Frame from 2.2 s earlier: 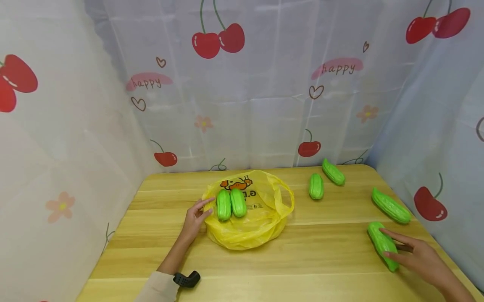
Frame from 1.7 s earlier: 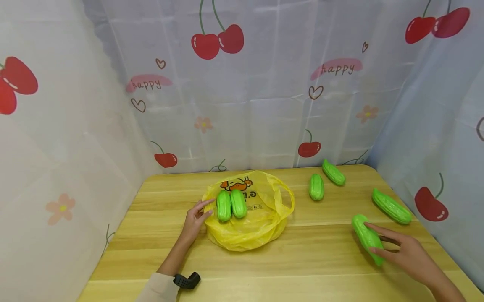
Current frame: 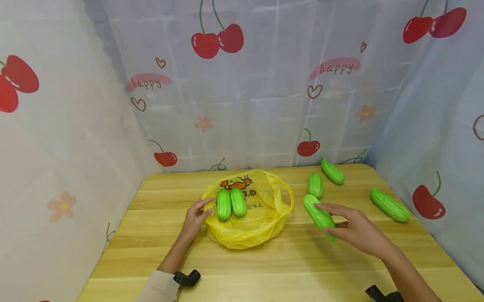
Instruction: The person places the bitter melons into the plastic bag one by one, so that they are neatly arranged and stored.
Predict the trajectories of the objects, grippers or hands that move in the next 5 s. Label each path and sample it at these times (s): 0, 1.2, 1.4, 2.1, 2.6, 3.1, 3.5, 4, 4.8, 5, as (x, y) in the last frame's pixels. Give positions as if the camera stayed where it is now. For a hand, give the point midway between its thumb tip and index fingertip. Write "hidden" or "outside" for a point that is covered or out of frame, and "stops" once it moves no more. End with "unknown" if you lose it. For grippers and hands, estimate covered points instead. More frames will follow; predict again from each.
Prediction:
green bitter melon: (319, 216) (286, 202) (279, 200) (263, 195) (256, 194) (252, 192) (250, 192) (251, 194) (252, 200) (253, 201)
right hand: (321, 218) (288, 204) (281, 201) (263, 194) (256, 191) (252, 189) (250, 189) (251, 190) (251, 196) (251, 197)

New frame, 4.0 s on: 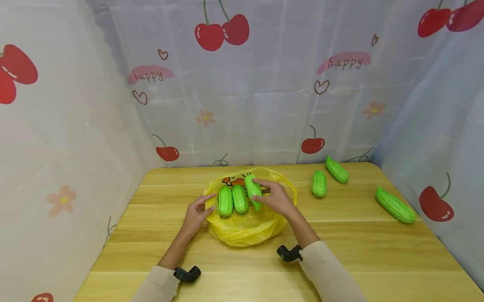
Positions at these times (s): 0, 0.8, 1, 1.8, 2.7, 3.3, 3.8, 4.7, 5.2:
right hand: (254, 188) (254, 193) (253, 194) (255, 195) (263, 180) (280, 170) (296, 165) (315, 168) (320, 173)

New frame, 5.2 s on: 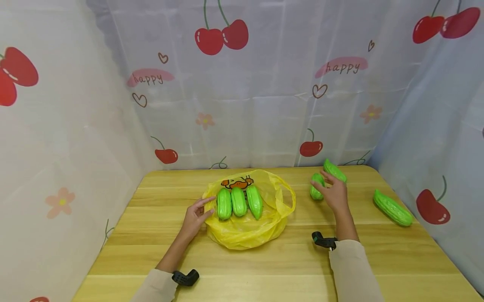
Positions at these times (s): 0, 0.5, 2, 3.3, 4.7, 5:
green bitter melon: (317, 186) (317, 186) (316, 186) (306, 171) (278, 192) (270, 196)
right hand: (318, 175) (319, 179) (317, 183) (309, 171) (280, 194) (271, 197)

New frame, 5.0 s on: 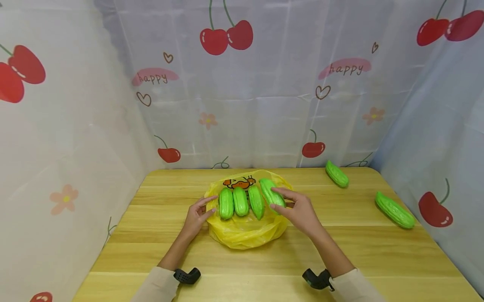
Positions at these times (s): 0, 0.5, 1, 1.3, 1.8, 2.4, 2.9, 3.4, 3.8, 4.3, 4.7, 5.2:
green bitter melon: (272, 195) (261, 196) (259, 195) (262, 195) (265, 195) (267, 196) (267, 198) (267, 198) (267, 199) stops
right hand: (273, 197) (261, 198) (257, 196) (259, 196) (263, 195) (266, 196) (266, 198) (266, 199) (268, 199) (268, 201) (266, 200) (263, 197)

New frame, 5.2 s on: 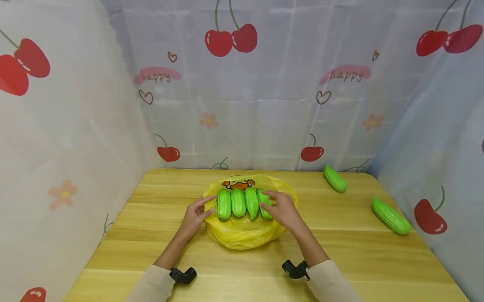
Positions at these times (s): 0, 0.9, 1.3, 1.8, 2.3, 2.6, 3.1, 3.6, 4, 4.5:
right hand: (262, 198) (296, 193) (323, 193) (355, 198) (378, 204) (385, 209) (387, 214) stops

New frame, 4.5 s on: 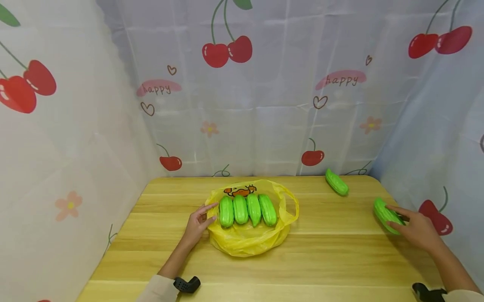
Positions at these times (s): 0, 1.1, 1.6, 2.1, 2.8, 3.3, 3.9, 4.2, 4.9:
green bitter melon: (389, 216) (365, 210) (356, 211) (345, 209) (326, 210) (309, 212) (286, 216) (277, 215) (258, 215)
right hand: (390, 215) (365, 210) (356, 211) (347, 211) (328, 213) (311, 215) (288, 216) (279, 215) (259, 215)

